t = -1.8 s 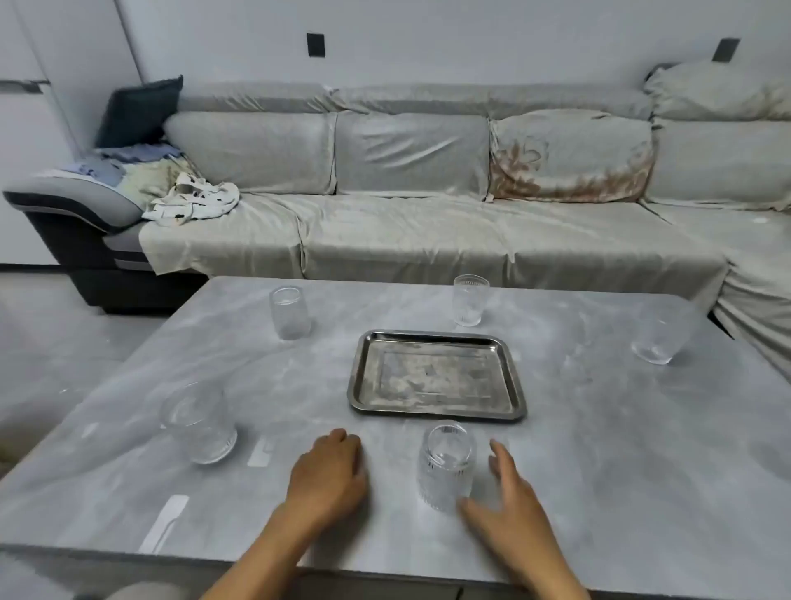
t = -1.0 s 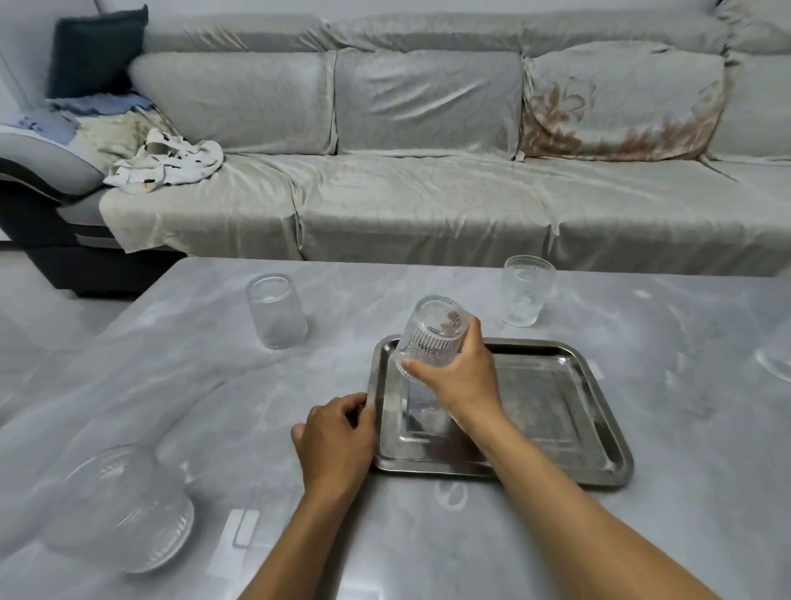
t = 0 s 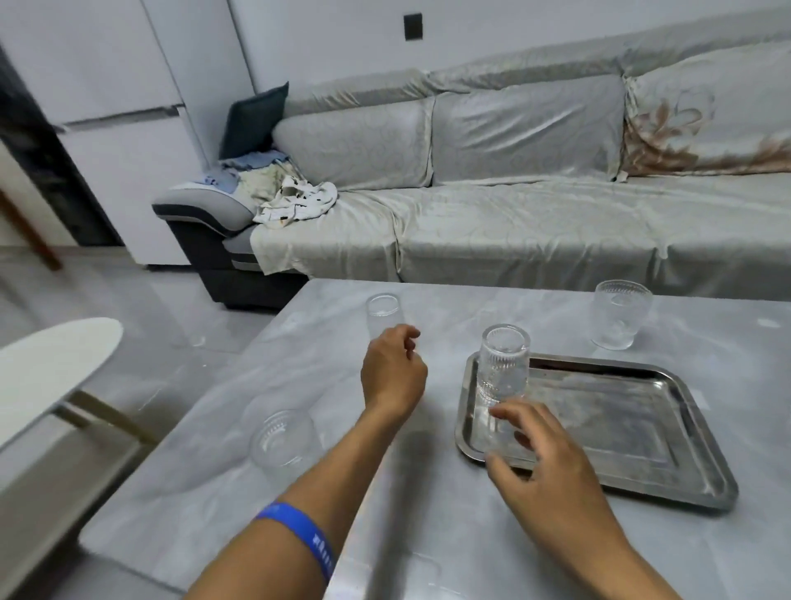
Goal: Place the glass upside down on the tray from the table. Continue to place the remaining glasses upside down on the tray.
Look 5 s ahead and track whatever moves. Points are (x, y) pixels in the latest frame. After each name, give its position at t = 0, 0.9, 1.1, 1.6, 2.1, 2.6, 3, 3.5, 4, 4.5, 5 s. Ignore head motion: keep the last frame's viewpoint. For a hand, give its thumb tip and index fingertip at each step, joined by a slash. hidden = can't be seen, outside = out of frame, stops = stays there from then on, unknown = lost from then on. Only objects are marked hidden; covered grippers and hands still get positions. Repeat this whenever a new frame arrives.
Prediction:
ribbed clear glass: (384, 314) (456, 271) (577, 329) (595, 370) (559, 365) stops
ribbed clear glass: (287, 449) (287, 449) (287, 449) (287, 449) (287, 449) (287, 449) (301, 455) (621, 440) (646, 384) (620, 372) (623, 373)
left hand: (408, 351)/(417, 332) (490, 296)/(458, 238) (612, 363)/(582, 290) (501, 404)/(459, 365) (499, 396)/(467, 365) (449, 391)/(431, 360) (326, 442)/(298, 407) (648, 490)/(642, 405) (473, 421)/(474, 402) (471, 424)/(483, 414) (473, 407)/(481, 383)
right hand: (485, 455)/(484, 411) (525, 401)/(555, 333) (552, 386)/(593, 312) (569, 388)/(604, 353) (539, 394)/(574, 353) (532, 468)/(561, 408) (487, 532)/(497, 480) (640, 402)/(567, 405) (615, 393)/(663, 369) (592, 392)/(639, 354) (676, 345)/(653, 303)

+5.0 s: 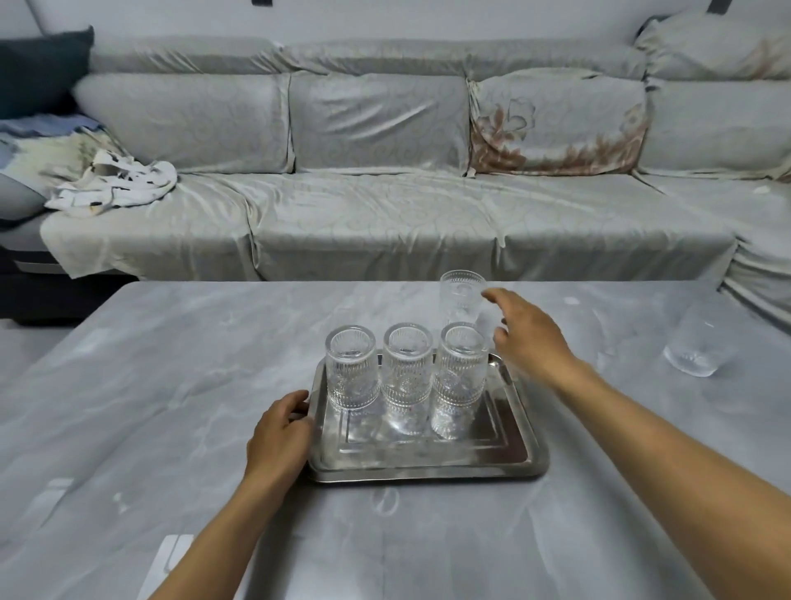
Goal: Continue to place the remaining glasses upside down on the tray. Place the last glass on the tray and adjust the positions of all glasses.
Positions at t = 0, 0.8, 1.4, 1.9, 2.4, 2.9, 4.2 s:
ribbed clear glass: (461, 298) (507, 278) (318, 391) (334, 420) (350, 417) (358, 422) (358, 422)
ribbed clear glass: hidden hidden hidden hidden hidden outside (673, 415)
left hand: (315, 423)/(327, 393) (329, 377)/(312, 346) (349, 401)/(294, 357) (367, 436)/(326, 364) (375, 432)/(342, 363) (499, 468)/(480, 387) (403, 441)/(402, 390)
right hand: (503, 331)/(484, 292) (523, 307)/(524, 304) (485, 425)/(484, 388) (468, 438)/(469, 387) (461, 442)/(464, 394) (566, 466)/(565, 409) (613, 430)/(647, 390)

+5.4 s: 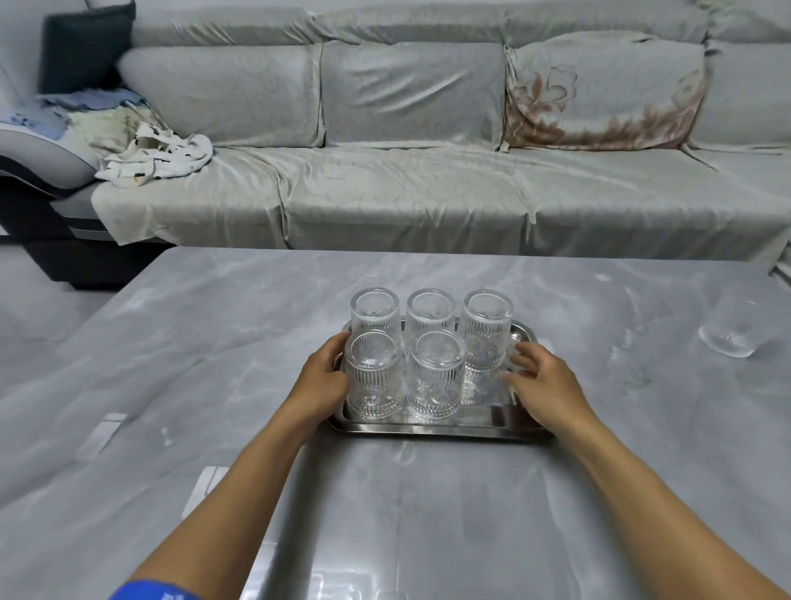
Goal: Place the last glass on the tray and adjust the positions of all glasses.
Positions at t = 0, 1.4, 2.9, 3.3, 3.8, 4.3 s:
ribbed clear glass: (738, 322) (738, 322) (512, 356) (517, 366) (494, 375) (495, 375)
left hand: (347, 383)/(362, 340) (545, 376)/(561, 313) (583, 399)/(520, 302) (364, 386)/(339, 350) (358, 409)/(346, 372) (334, 384)/(364, 332)
right hand: (502, 379)/(510, 348) (596, 361)/(603, 339) (505, 428)/(533, 333) (490, 395)/(528, 350) (490, 413)/(509, 346) (515, 397)/(501, 338)

